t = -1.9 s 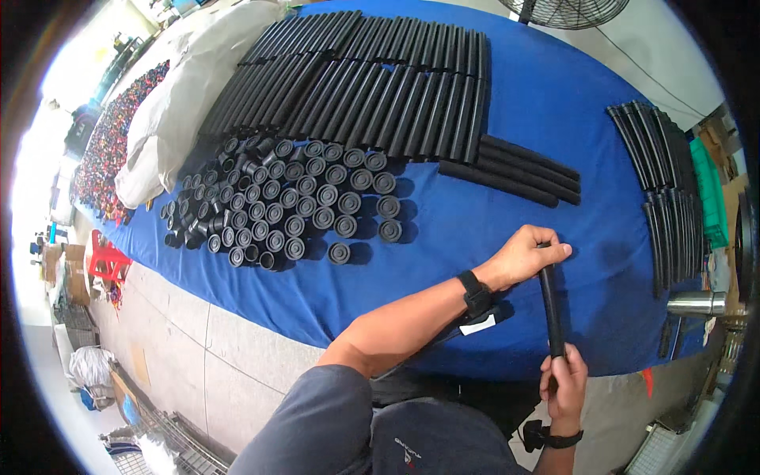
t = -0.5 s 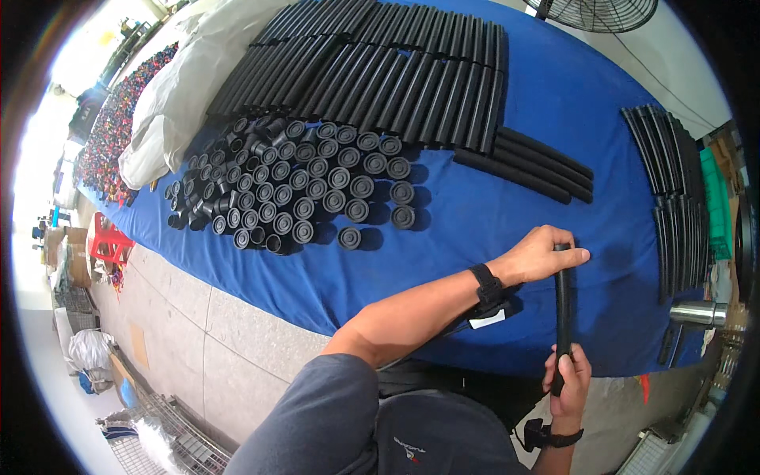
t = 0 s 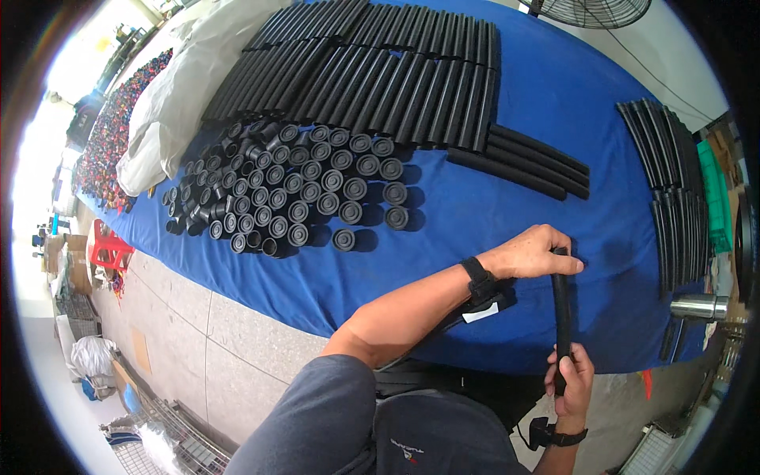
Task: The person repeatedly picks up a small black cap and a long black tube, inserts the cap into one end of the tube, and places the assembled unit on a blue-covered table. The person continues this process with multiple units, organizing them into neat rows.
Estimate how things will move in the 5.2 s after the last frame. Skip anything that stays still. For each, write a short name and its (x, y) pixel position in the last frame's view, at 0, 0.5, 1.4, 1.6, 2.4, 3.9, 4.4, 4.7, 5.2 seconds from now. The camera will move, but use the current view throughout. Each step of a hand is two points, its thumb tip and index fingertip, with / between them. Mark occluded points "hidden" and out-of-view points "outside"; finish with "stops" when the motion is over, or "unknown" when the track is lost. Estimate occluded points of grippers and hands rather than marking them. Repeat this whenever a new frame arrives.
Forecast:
black tube with end cap: (562, 318) (559, 320) (560, 314) (561, 316) (562, 315) (572, 305) (575, 303) stops
left hand: (580, 266)/(560, 271) (580, 273)/(558, 273) (576, 260)/(558, 267) (575, 258)/(558, 266) (574, 258)/(558, 265) (557, 236)/(538, 250) stops
right hand: (573, 353)/(556, 347) (573, 351)/(553, 352) (554, 355)/(560, 341) (562, 354)/(557, 346) (563, 352)/(562, 351) (543, 358)/(550, 345) (552, 359)/(554, 349) stops

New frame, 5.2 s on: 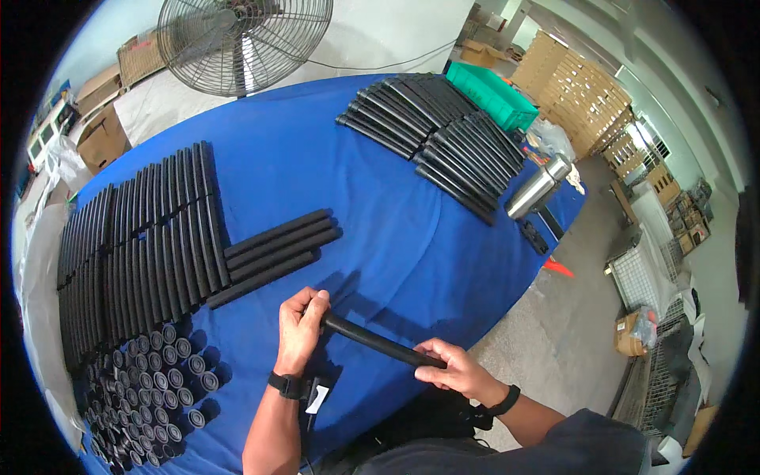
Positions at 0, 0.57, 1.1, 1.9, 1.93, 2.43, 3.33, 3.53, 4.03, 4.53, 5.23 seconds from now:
black tube with end cap: (374, 341) (380, 342) (371, 340) (405, 96) (403, 97) (403, 98) (410, 104) hidden hidden hidden hidden
long black tube: (262, 279) (262, 279) (262, 279) (262, 279) (262, 279) (262, 279) (262, 279) (262, 279) (271, 310) (315, 321) (371, 306)
small black cap: hidden hidden hidden hidden hidden hidden hidden hidden (211, 383) (206, 378) (321, 327)
left hand: (325, 291)/(327, 312) (322, 290)/(326, 313) (316, 290)/(321, 308) (340, 310)/(333, 301) (342, 311)/(334, 302) (343, 314)/(334, 305) (322, 299)/(322, 323) (326, 296)/(325, 321) (289, 380)/(281, 381) (219, 372)/(191, 374) (329, 299)/(333, 287)
right hand: (418, 370)/(416, 359) (421, 367)/(417, 359) (407, 371)/(409, 361) (422, 116)/(428, 112) (423, 116)/(428, 111) (433, 114)/(430, 111) (347, 218)/(343, 198) (328, 273)/(305, 257) (301, 309)/(300, 296) (340, 328)/(337, 318) (396, 332)/(393, 326)

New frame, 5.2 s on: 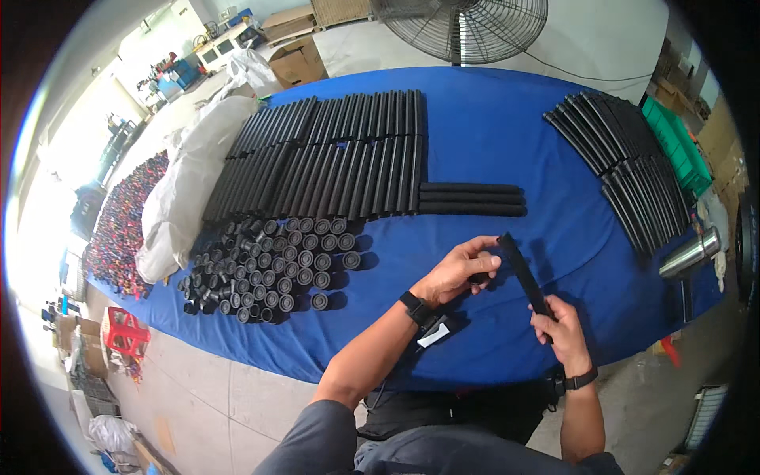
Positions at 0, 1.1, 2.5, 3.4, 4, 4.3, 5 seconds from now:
long black tube: (526, 283) (510, 315) (522, 314) (522, 313) (543, 303) (538, 307) (536, 307)
small black cap: (480, 278) (477, 287) (483, 303) (480, 300) (486, 263) (489, 264) (489, 275)
left hand: (497, 258)/(504, 252) (489, 302)/(518, 286) (505, 316)/(530, 298) (500, 310)/(527, 294) (484, 251)/(497, 240) (481, 241)/(493, 249) (484, 255)/(506, 254)
right hand: (533, 317)/(532, 312) (518, 342)/(526, 324) (534, 344)/(540, 322) (539, 331)/(540, 325) (552, 312)/(537, 305) (546, 311)/(531, 311) (540, 316)/(530, 311)

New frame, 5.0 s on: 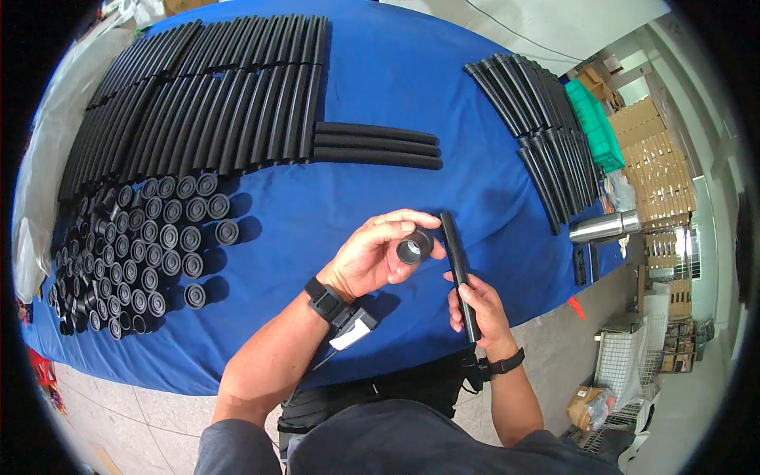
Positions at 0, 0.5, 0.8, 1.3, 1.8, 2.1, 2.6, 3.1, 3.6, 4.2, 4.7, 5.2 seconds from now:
long black tube: (461, 277) (460, 276) (457, 284) (408, 287) (400, 282) (399, 282) (406, 274) (396, 288) (395, 284) (423, 297) (416, 280) (418, 288)
small black cap: (414, 247) (411, 233) (380, 215) (381, 220) (372, 217) (371, 218) (373, 216) (361, 230) (360, 228) (382, 223) stops
left hand: (405, 220)/(432, 220) (396, 200)/(425, 222) (371, 182)/(387, 202) (377, 186)/(390, 212) (363, 180)/(379, 211) (365, 184)/(380, 213) (335, 168)/(388, 186) (345, 179)/(367, 215) (346, 177)/(369, 212) (412, 229)/(400, 228) (399, 222)/(390, 220) (407, 227)/(401, 222)
right hand: (462, 285)/(448, 277) (461, 285)/(448, 277) (467, 301)/(447, 286) (431, 309)/(401, 302) (421, 309)/(401, 303) (414, 312)/(401, 299) (419, 311)/(419, 286) (407, 326)/(398, 301) (407, 328)/(403, 302) (442, 326)/(415, 323) (434, 324)/(432, 307) (448, 317)/(425, 322)

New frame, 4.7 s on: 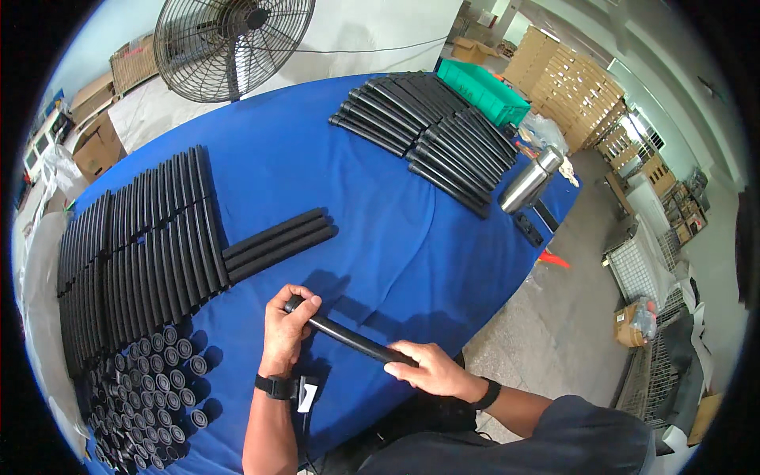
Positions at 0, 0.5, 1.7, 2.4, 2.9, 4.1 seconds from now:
small black cap: (294, 305) (297, 306) (312, 300) (294, 307) stops
left hand: (316, 299)/(309, 301) (322, 301)/(316, 299) (332, 295)/(329, 298) (307, 289)/(311, 310) stops
right hand: (386, 366)/(382, 353) (397, 355)/(384, 366) (394, 351)/(390, 358) (392, 365)/(380, 359) (396, 371)/(395, 358) (388, 365)/(394, 347)

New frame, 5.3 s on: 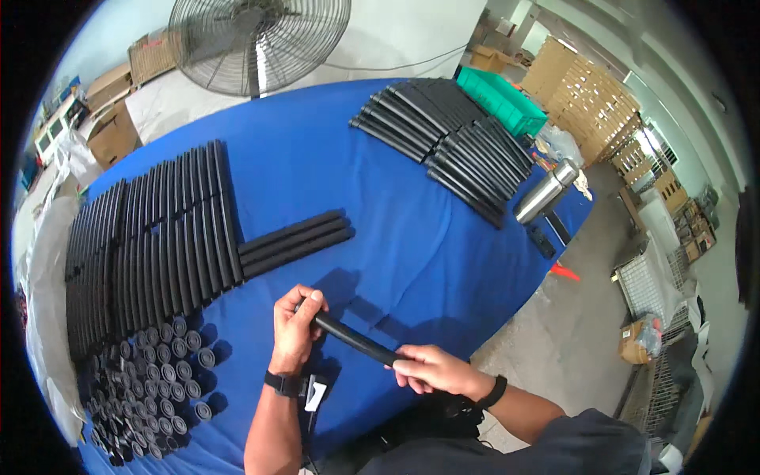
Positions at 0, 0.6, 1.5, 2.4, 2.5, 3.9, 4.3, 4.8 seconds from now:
black tube with end cap: (467, 197) (467, 197) (451, 194) (448, 199) (448, 199) (443, 205) (440, 209) (437, 214)
black tube with end cap: hidden (470, 188) (470, 188) (468, 193) (468, 193) (464, 197) (460, 201) (458, 205)
black tube with end cap: hidden hidden (464, 185) (464, 185) (464, 185) (458, 192) (456, 195) (455, 199)
left hand: (317, 290)/(320, 303) (316, 296)/(315, 300) (301, 291)/(302, 298) (310, 293)/(308, 296) stops
right hand: (397, 365)/(393, 365) (432, 287)/(435, 274) (459, 206)/(468, 197) (452, 209)/(463, 196) (452, 210)/(462, 196) (441, 211)/(461, 177) (438, 219)/(456, 183) (435, 224)/(452, 187)

